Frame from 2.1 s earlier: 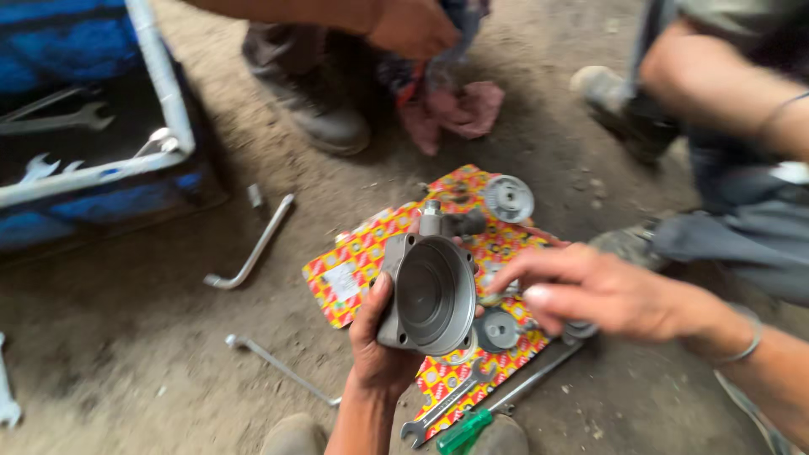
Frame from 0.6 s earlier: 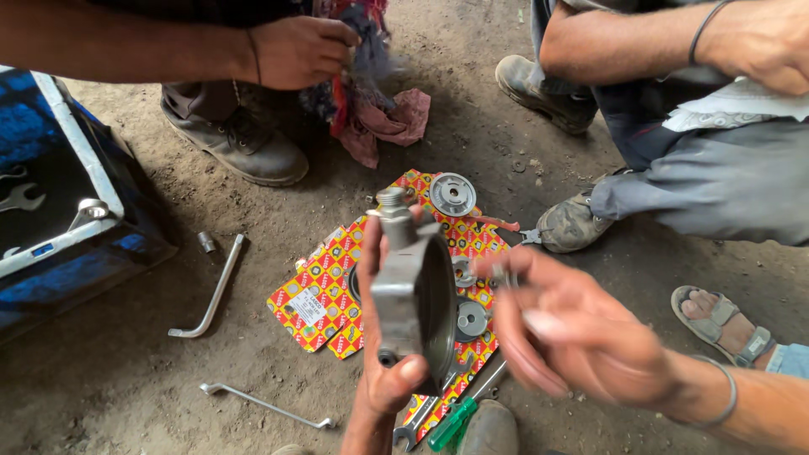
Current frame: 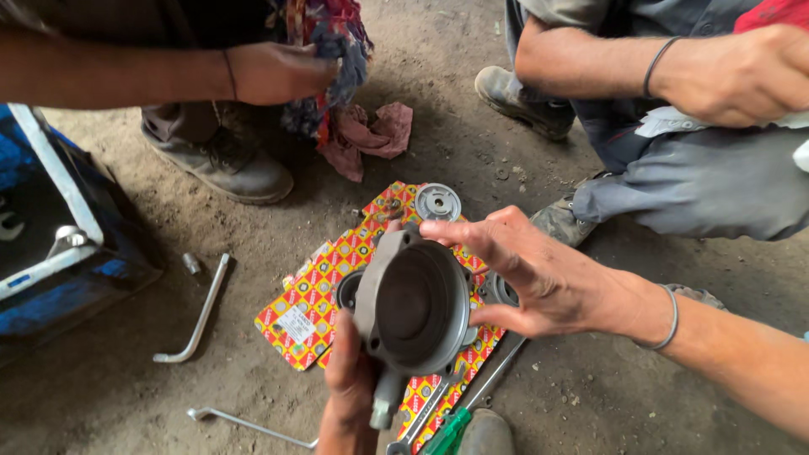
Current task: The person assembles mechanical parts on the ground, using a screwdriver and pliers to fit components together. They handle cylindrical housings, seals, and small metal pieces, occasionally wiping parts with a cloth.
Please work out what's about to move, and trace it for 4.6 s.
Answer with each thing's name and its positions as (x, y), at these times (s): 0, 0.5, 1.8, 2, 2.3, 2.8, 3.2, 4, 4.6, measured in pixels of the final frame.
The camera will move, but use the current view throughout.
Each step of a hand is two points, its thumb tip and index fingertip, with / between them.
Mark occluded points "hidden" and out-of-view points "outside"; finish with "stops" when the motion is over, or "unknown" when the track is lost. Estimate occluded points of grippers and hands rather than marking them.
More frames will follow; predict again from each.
grey bowl-shaped metal housing cover with threaded fitting: (412, 306) (402, 300) (419, 310) (393, 312) (404, 300) (426, 302) (410, 301) (393, 300) (280, 304)
left hand: (339, 299)/(387, 262) (370, 310)/(392, 237) (355, 341)/(383, 297) (349, 330)/(378, 286) (387, 326)/(384, 255) (398, 315)/(409, 259) (375, 318)/(398, 286) (361, 317)/(388, 274) (222, 341)/(254, 271)
right hand: (472, 326)/(471, 232) (488, 305)/(434, 265) (473, 418)/(405, 343) (513, 328)/(441, 306) (485, 382)/(427, 323) (473, 325)/(421, 282) (471, 300)/(418, 251) (484, 310)/(429, 275) (456, 293)/(431, 248)

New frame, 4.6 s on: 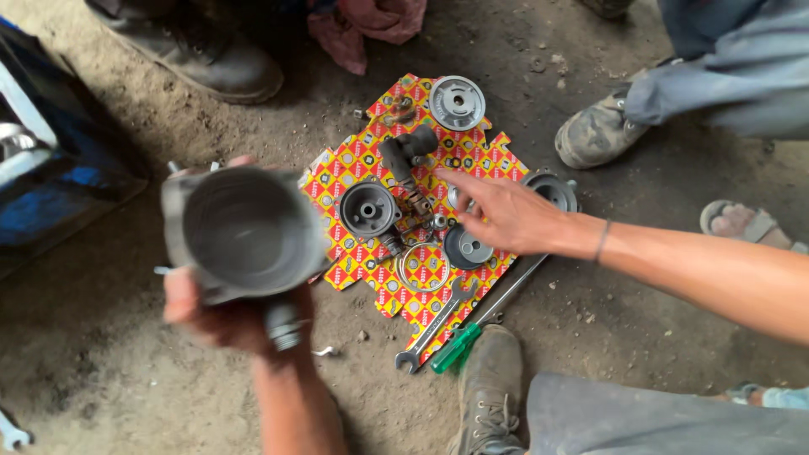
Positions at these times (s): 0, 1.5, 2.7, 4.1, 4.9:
grey bowl-shaped metal housing cover with threaded fitting: (243, 235) (317, 240) (380, 264) (450, 301) (450, 301)
round silver metal piston disc: (456, 104) (451, 172) (476, 184) (386, 249) (329, 257)
left hand: (163, 283)/(208, 193) (273, 244)/(305, 222) (349, 256)/(374, 253) (339, 230)/(386, 207) (288, 253)/(312, 230)
right hand: (465, 220)/(437, 166) (449, 206)/(443, 102) (468, 204)/(476, 139) (423, 183)/(411, 127) (426, 90)/(405, 87)

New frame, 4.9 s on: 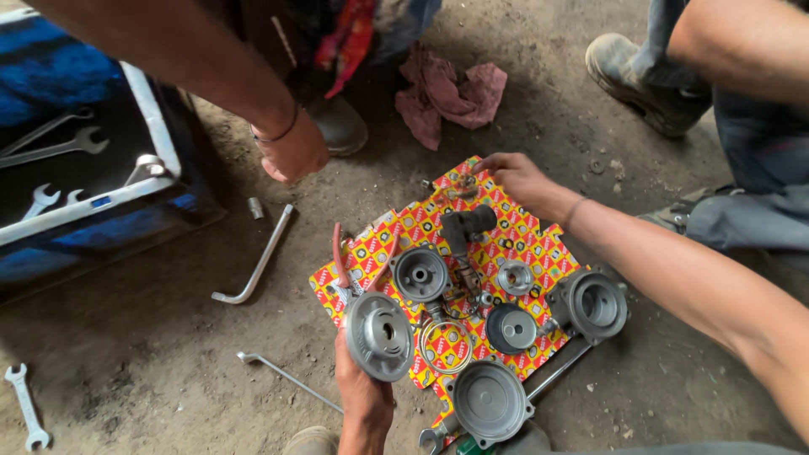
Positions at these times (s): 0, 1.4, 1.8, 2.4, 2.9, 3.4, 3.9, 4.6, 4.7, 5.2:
round silver metal piston disc: (379, 336) (469, 342) (483, 354) (480, 350) (497, 406) (487, 405) (509, 421) (513, 430) (518, 430) (483, 403)
left hand: (340, 325)/(367, 303) (433, 304)/(462, 305) (452, 324)/(472, 308) (449, 333)/(465, 309) (494, 447)/(478, 394) (484, 441)/(469, 388) outside/(511, 440) outside/(499, 437) outside/(507, 437) (460, 417)/(429, 362)
right hand: (496, 182)/(475, 175) (578, 401)/(519, 405) (574, 381)/(527, 336) (566, 366)/(531, 341) (564, 414)/(510, 337) (572, 420)/(507, 378) (543, 403)/(463, 329) (568, 399)/(496, 333) (570, 414)/(498, 355) (615, 419)/(579, 433)

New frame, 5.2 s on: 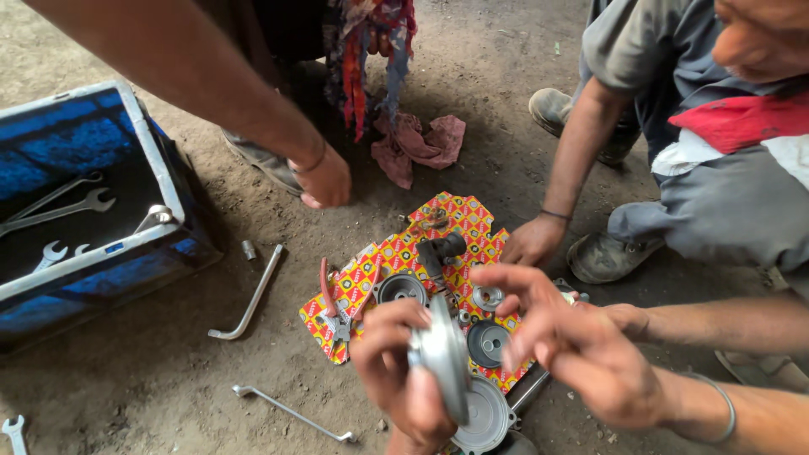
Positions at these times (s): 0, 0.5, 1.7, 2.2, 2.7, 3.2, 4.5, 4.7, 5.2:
round silver metal piston disc: (441, 358) (410, 325) (411, 319) (423, 312) (426, 312) (433, 312) (464, 319) (440, 303) (451, 362)
left hand: (424, 368)/(400, 333) (383, 321)/(417, 294) (381, 314)/(417, 287) (387, 320)/(411, 289) (389, 318)/(419, 290) (393, 319)/(424, 293) (425, 293)/(456, 286) (398, 285)/(420, 282) (463, 353)/(447, 337)
right hand: (543, 363)/(510, 366) (513, 350)/(467, 279) (486, 366)/(434, 329) (500, 340)/(471, 269) (498, 362)/(448, 309) (477, 345)/(437, 302) (514, 325)/(460, 274) (513, 370)/(472, 328) (496, 343)/(487, 319)

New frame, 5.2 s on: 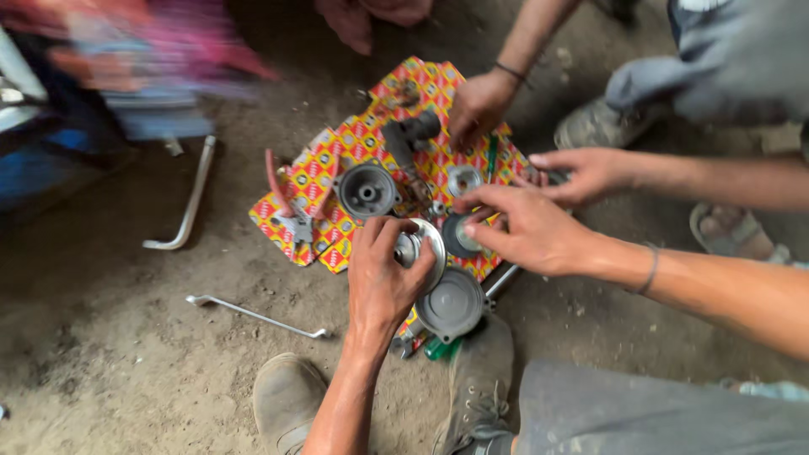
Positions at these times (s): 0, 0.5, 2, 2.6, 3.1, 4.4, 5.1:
grey bowl-shaped metal housing cover with threaded fitting: (450, 303) hidden (467, 291) (456, 288) (459, 290) (450, 278) (310, 241)
round silver metal piston disc: (420, 253) (466, 290) (467, 295) (458, 294) (461, 294) (451, 277) (311, 238)
left hand: (432, 243)/(414, 227) (478, 295)/(465, 275) (443, 298)/(423, 286) (438, 293)/(416, 276) (440, 296)/(418, 276) (427, 287)/(409, 270) (299, 262)/(281, 259)
right hand: (468, 230)/(460, 205) (475, 238)/(463, 212) (498, 290)/(496, 256) (484, 290)/(487, 248) (484, 289)/(488, 251) (481, 271)/(495, 220) (480, 264)/(489, 221)

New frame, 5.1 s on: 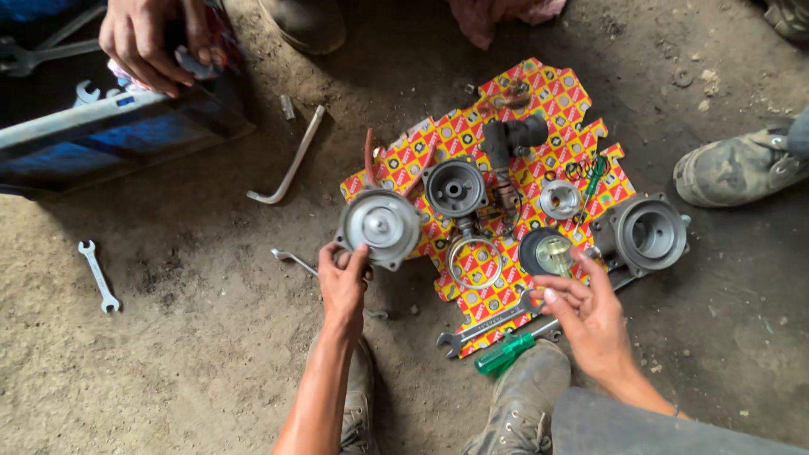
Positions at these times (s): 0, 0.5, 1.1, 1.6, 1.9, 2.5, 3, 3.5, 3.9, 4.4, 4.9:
grey bowl-shaped metal housing cover with threaded fitting: (379, 229) (375, 196) (351, 199) stops
round silver metal piston disc: (380, 226) (375, 196) (351, 200) stops
left hand: (365, 247)/(348, 240) (356, 213)/(336, 211) (339, 190)/(301, 172) (426, 131)/(402, 115) (468, 176)/(450, 163) (561, 147)/(559, 139) (594, 180)/(590, 171) (627, 286)/(621, 277) (588, 255)/(583, 250) (519, 214)/(515, 211) (488, 241)/(487, 239)
right hand: (551, 295)/(570, 251) (564, 295)/(579, 256) (666, 333)/(648, 284) outside/(794, 347) (720, 397)/(690, 354) outside outside outside outside/(638, 427) (666, 333)/(651, 295) (619, 228)/(638, 200)

